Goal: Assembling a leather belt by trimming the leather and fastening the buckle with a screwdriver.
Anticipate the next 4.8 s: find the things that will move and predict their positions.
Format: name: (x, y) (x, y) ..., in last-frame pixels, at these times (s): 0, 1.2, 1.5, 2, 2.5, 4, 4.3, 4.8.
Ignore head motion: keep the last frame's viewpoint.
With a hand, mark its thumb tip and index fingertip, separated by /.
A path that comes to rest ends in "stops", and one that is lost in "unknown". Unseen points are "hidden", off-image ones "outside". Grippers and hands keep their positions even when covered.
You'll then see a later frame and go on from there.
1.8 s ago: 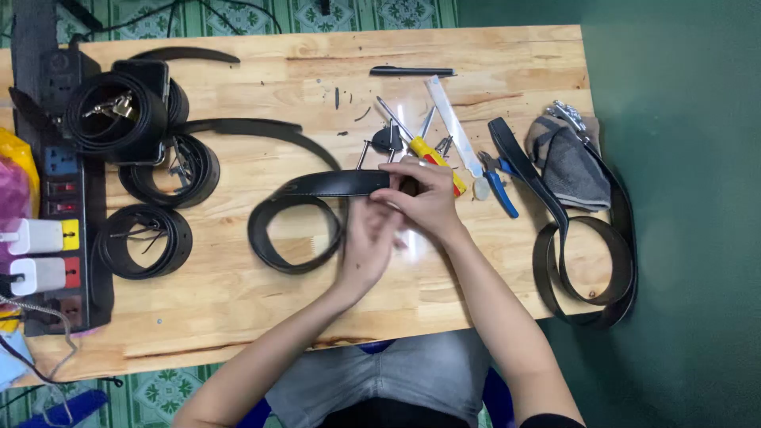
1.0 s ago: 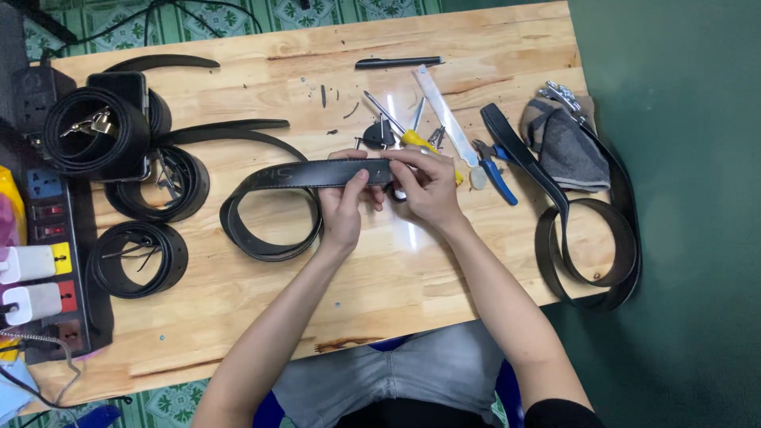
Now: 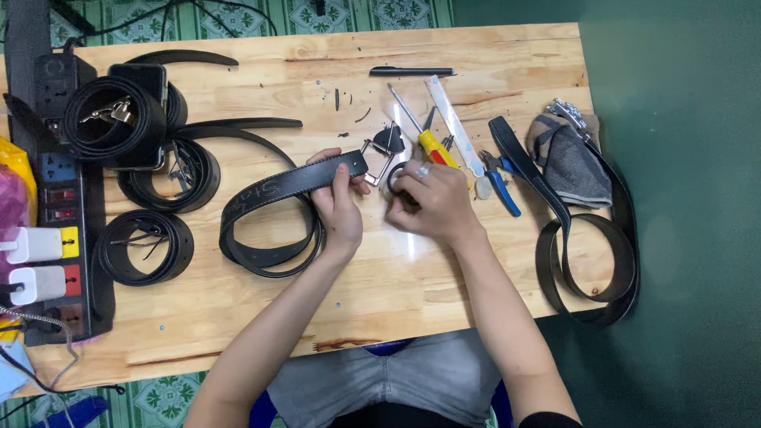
black-handled scissors: (416, 155) (427, 125) (414, 132) (413, 135) (406, 153) (383, 189) stops
left hand: (341, 163)/(338, 150) (339, 159)/(336, 146) (341, 157)/(336, 144) (334, 152)/(327, 135) (333, 152)/(332, 132) (357, 161)/(346, 134) (358, 162)/(344, 134) (369, 166)/(348, 138)
right hand: (394, 196)/(398, 193) (422, 171)/(440, 175) (451, 160)/(434, 198) (428, 181)/(427, 172) (398, 192)/(391, 157) (366, 217)/(380, 211) stops

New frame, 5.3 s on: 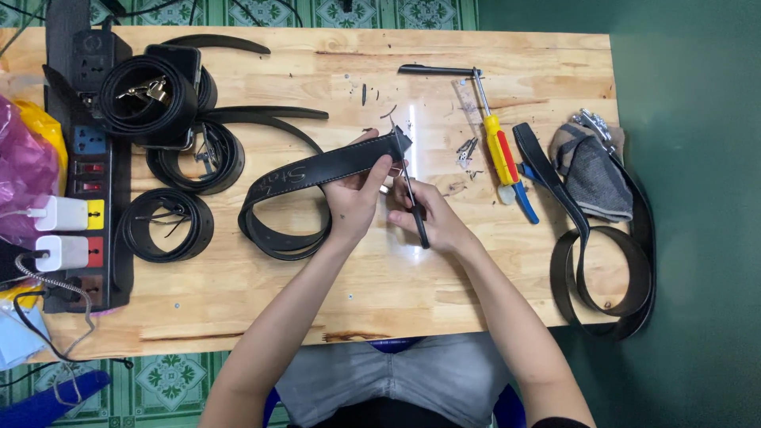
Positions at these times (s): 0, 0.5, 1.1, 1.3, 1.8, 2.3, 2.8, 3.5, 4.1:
left hand: (399, 161)/(380, 134) (395, 164)/(377, 136) (396, 166)/(383, 138) (394, 165)/(383, 136) (390, 160)/(386, 140) (394, 166)/(379, 136) (395, 163)/(380, 135) (394, 162)/(381, 137) (404, 172)/(395, 149)
right hand: (385, 214)/(403, 205) (388, 214)/(400, 204) (386, 217)/(404, 207) (385, 216)/(403, 206) (388, 215)/(404, 207) (380, 213)/(401, 212) (381, 215)/(404, 218) stops

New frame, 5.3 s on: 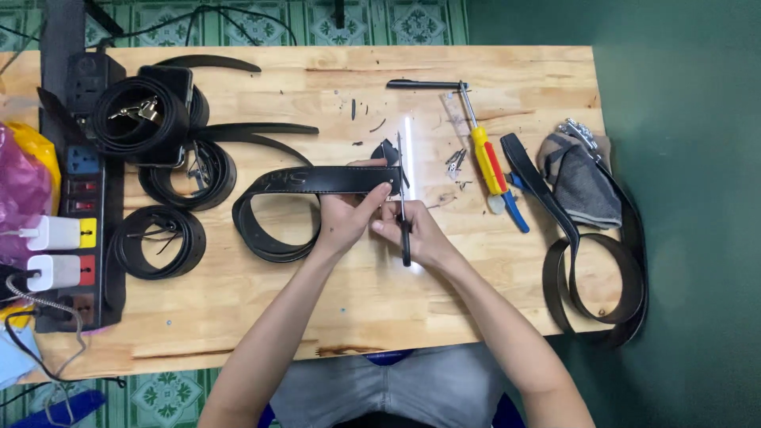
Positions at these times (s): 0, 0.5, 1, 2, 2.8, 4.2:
black leather belt strap with writing: (291, 190) (282, 189) (288, 188) (288, 204) (277, 201) (275, 204)
black-handled scissors: (403, 203) (426, 187) (417, 201) (404, 207) (391, 208) (387, 212)
left hand: (389, 188)/(383, 163) (377, 175)/(369, 151) (382, 178)/(373, 155) (390, 189)/(376, 165) (368, 173)/(349, 150) (375, 178)/(351, 158)
right hand: (371, 223)/(389, 236) (385, 209)/(403, 213) (385, 220)/(395, 214) (379, 229)/(381, 217) (371, 239)/(386, 236) (364, 249)/(378, 244)

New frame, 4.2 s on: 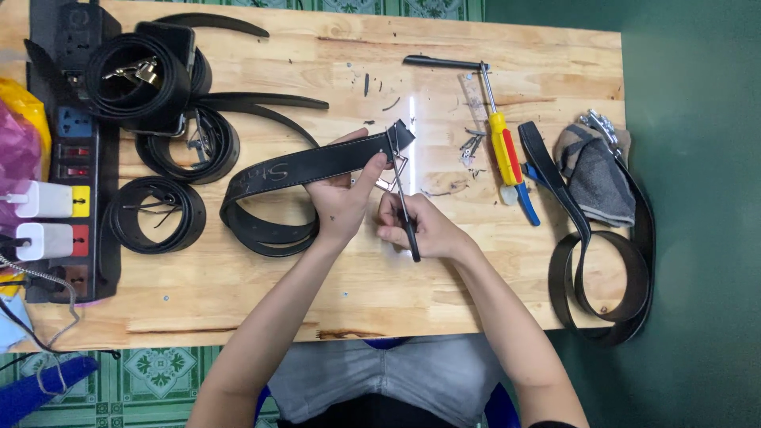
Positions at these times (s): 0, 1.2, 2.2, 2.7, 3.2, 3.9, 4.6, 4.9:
black leather belt strap with writing: (283, 182) (289, 184) (292, 176) (290, 174) (283, 170) (279, 164) (278, 157) (284, 155)
black-handled scissors: (401, 197) (412, 195) (419, 192) (445, 148) (453, 151) (465, 141) stops
metal belt buckle: (390, 171) (390, 171) (390, 171) (390, 171) (390, 171) (385, 172) (427, 151) (439, 131)
left hand: (390, 160)/(366, 138) (400, 166)/(382, 144) (403, 170)/(387, 143) (394, 156)/(379, 132) (371, 140)/(364, 125) (359, 133)/(368, 147) (360, 119)/(371, 140) (371, 124)/(377, 144)
right hand: (374, 234)/(388, 230) (380, 216)/(388, 220) (390, 211)/(388, 197) (433, 173)/(456, 149) (439, 173)/(437, 165) (394, 163)/(403, 160) (428, 132)/(442, 129) (437, 117)/(452, 118)

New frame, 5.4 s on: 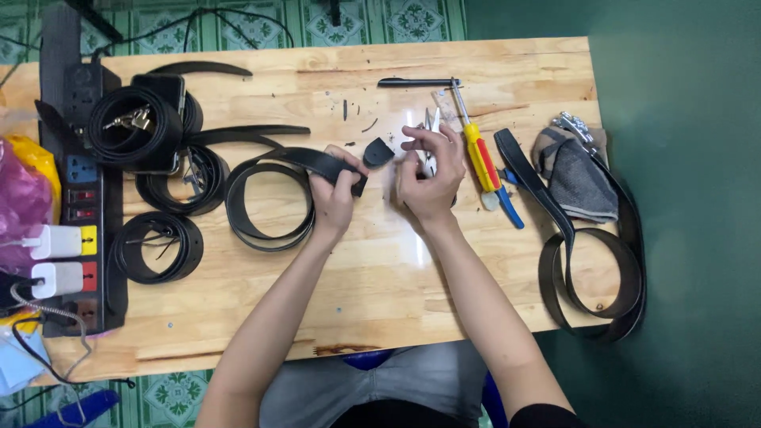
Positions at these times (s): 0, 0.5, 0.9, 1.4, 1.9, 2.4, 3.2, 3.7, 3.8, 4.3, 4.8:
metal belt buckle: (417, 143) (406, 128) stops
small folded black leather piece: (378, 152) (378, 152) (378, 152) (388, 152) (376, 159) (371, 156) (391, 175) stops
left hand: (355, 171)/(358, 166) (348, 169)/(354, 161) (372, 162)/(360, 136) (383, 166)/(384, 159) (358, 152)/(360, 153) (352, 152)/(356, 153) (386, 170)/(382, 164) (386, 166)/(385, 157) stops
right hand: (413, 151)/(407, 137) (400, 161)/(393, 149) (456, 148)/(442, 152) (446, 174)/(445, 169) (441, 176)/(440, 170) (438, 173)/(439, 167) (397, 153)/(399, 145) (392, 162)/(392, 153) (390, 164)/(390, 156) (391, 167)/(394, 155) (396, 167)/(391, 162)

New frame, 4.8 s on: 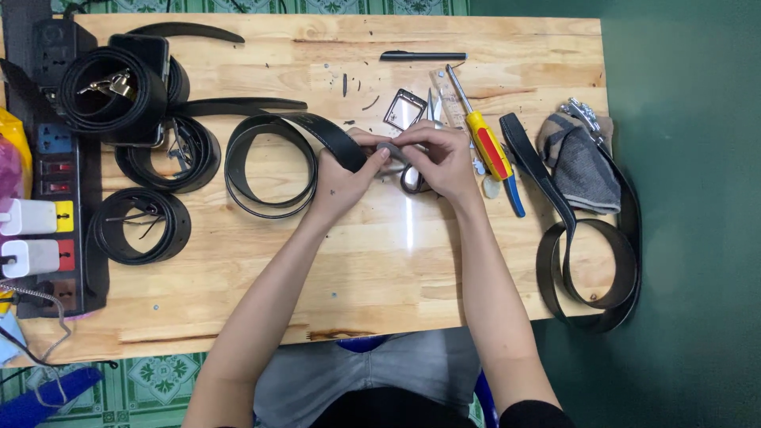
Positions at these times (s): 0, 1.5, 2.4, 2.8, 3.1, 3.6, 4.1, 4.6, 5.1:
black leather belt strap with writing: (282, 155) (265, 157) (270, 161) stops
metal belt buckle: (404, 109) (424, 113) (434, 130) (425, 135) (422, 133) (411, 127) (406, 128) (402, 130) (398, 130)
small folded black leather piece: (394, 156) (372, 138) (386, 149) (381, 150) (380, 150) (380, 148) stops
left hand: (388, 149)/(389, 136) (353, 134)/(366, 127) (380, 154)/(367, 138) (381, 155)/(368, 136) (381, 156)/(368, 137) (386, 164)/(374, 135) stops
right hand: (400, 148)/(395, 143) (452, 107)/(444, 104) (424, 124)/(428, 102) (404, 134)/(420, 99) (400, 142)/(408, 104) (398, 147)/(389, 109) (391, 149)/(381, 116) (388, 148)/(381, 119) (399, 146)/(382, 114)

